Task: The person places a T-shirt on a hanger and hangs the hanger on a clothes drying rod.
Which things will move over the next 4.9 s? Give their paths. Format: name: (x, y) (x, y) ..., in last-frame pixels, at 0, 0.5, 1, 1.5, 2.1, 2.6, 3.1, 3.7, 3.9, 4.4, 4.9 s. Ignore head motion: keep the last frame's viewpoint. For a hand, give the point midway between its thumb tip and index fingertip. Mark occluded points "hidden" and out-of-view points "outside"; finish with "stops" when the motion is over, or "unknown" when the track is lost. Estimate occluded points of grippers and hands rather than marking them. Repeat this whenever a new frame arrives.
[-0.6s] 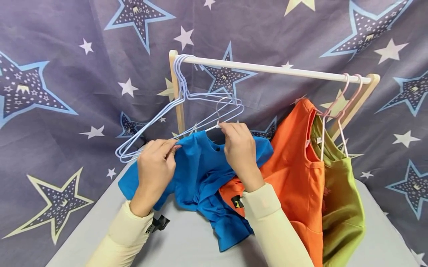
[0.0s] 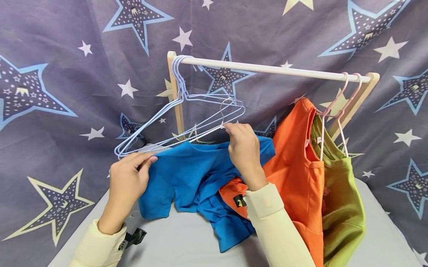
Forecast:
blue T-shirt: (201, 174) (200, 177) (203, 178) (207, 183) (215, 192) (225, 188) (237, 184) (256, 180) (271, 173) (290, 184) (299, 189)
white wire hanger: (219, 128) (222, 127) (219, 129) (229, 130) (241, 137) (260, 121) (272, 87) (296, 84) (307, 90) (321, 107) (320, 113)
left hand: (152, 155) (145, 159) (168, 157) (177, 171) (209, 193) (220, 169) (231, 177) (254, 168) (262, 169) (279, 184) unknown
right hand: (222, 126) (225, 126) (220, 128) (226, 127) (235, 129) (252, 115) (263, 78) (285, 79) (297, 84) (311, 105) (311, 114)

